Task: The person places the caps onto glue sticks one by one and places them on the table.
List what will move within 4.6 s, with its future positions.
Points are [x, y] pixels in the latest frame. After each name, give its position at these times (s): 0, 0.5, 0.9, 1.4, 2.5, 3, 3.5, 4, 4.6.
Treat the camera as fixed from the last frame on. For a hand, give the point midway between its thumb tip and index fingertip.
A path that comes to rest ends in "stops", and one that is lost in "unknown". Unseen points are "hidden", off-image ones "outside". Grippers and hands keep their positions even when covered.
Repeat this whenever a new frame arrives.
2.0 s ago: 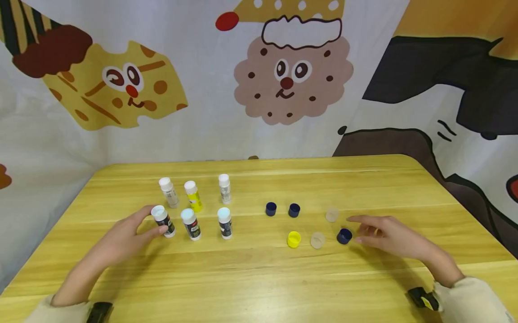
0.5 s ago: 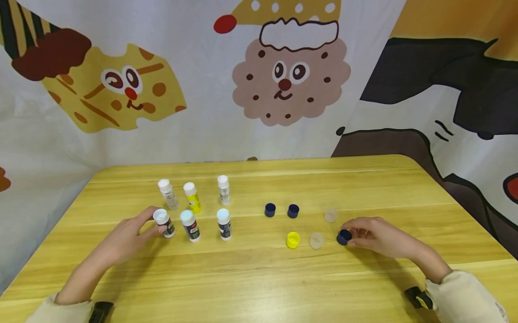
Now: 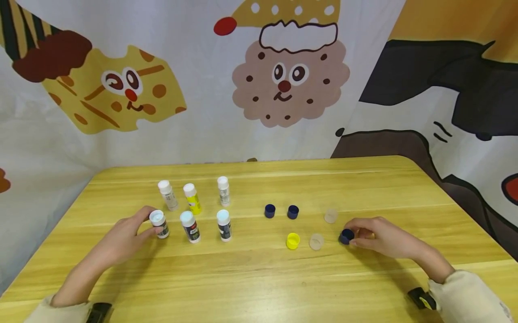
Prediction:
dark blue glue stick: [159, 224] [155, 223] [151, 214] [149, 208] [186, 192] [214, 195] [231, 199] [244, 201] [253, 204]
dark blue cap: [346, 236] [349, 230] [349, 218] [339, 208] [310, 191] [291, 195] [282, 200] [277, 201] [278, 202]
left hand: [162, 224] [160, 223] [157, 217] [158, 209] [192, 191] [223, 195] [240, 202] [251, 204] [259, 207]
right hand: [350, 238] [353, 234] [350, 223] [338, 213] [311, 198] [291, 199] [280, 204] [277, 206] [274, 207]

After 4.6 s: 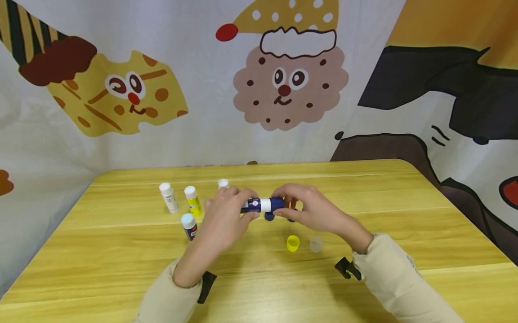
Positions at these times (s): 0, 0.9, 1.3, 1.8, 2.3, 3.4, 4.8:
dark blue glue stick: [253, 205] [255, 205] [256, 205] [257, 205] [258, 207] [257, 206] [265, 184]
dark blue cap: [278, 204] [277, 204] [277, 204] [277, 205] [278, 207] [277, 206] [290, 180]
left hand: [260, 209] [262, 207] [263, 207] [263, 208] [265, 210] [265, 209] [249, 186]
right hand: [274, 209] [277, 207] [278, 209] [279, 209] [279, 212] [277, 211] [293, 185]

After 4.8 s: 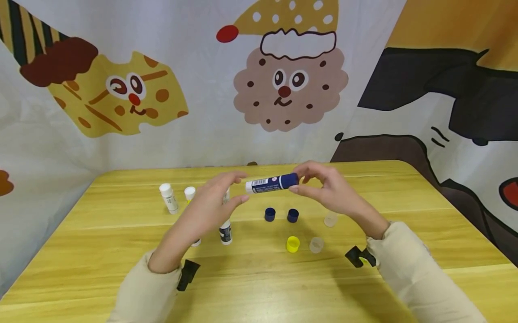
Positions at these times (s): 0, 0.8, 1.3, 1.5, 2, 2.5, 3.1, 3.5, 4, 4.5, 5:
dark blue glue stick: [265, 185] [281, 174] [281, 179] [277, 182] [272, 183] [272, 185] [271, 188] stops
dark blue cap: [290, 180] [298, 168] [294, 172] [289, 174] [282, 174] [277, 172] [273, 174] stops
left hand: [249, 186] [212, 184] [190, 185] [185, 186] [177, 188] [172, 189] [166, 187] [163, 187] [159, 187] [159, 189] [161, 191]
right hand: [293, 185] [300, 172] [295, 175] [291, 177] [283, 177] [277, 175] [272, 176] [271, 176] [274, 175] [283, 178] [298, 188]

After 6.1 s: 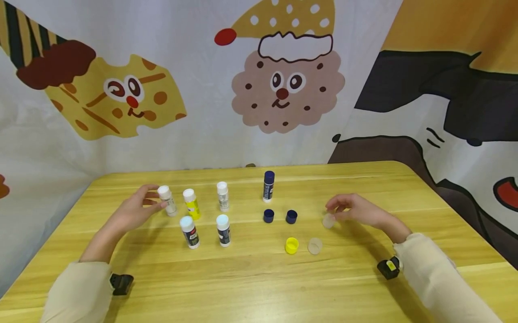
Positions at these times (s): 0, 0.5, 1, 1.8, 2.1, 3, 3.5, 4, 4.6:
white glue stick: [168, 200] [167, 201] [169, 203] [168, 206] [164, 206] [161, 202] [168, 195] [183, 190] [206, 195]
clear plastic cap: [329, 221] [328, 220] [328, 220] [329, 221] [329, 221] [330, 219] [329, 214] [320, 207] [295, 208]
left hand: [164, 194] [166, 196] [169, 200] [169, 203] [164, 203] [161, 196] [171, 188] [189, 188] [213, 195]
right hand: [330, 214] [330, 220] [331, 222] [332, 224] [331, 223] [332, 221] [330, 215] [318, 209] [294, 210]

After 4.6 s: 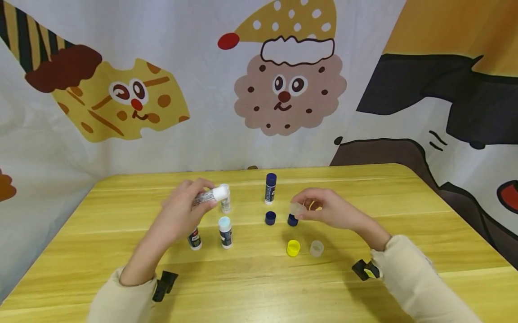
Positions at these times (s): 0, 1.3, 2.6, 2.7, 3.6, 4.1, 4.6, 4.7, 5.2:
white glue stick: [209, 196] [250, 212] [258, 217] stops
clear plastic cap: [297, 210] [276, 212] stops
left hand: [216, 196] [256, 215] [265, 220] stops
right hand: [296, 211] [273, 216] [275, 221] [275, 221] [274, 223] [274, 224] [276, 224] [276, 223] [279, 222]

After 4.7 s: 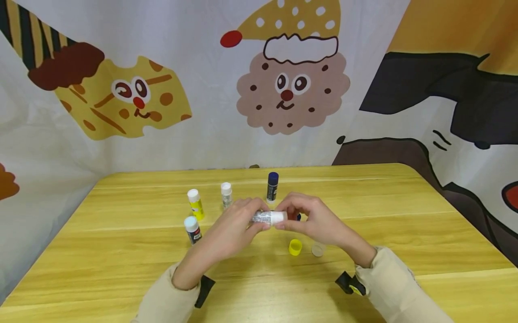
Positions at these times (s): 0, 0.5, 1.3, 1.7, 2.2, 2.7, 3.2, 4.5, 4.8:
white glue stick: [263, 217] [262, 215] [265, 216] [265, 213] [274, 206] [284, 197] [294, 191] stops
clear plastic cap: [279, 217] [278, 215] [283, 212] [287, 208] [295, 199] [304, 191] [311, 184] [307, 184] [305, 183]
left hand: [270, 221] [268, 218] [269, 218] [262, 214] [250, 207] [233, 201] [211, 193] [180, 196] [181, 197]
right hand: [278, 223] [281, 221] [285, 216] [290, 212] [298, 203] [305, 195] [312, 187] [308, 186] [306, 185]

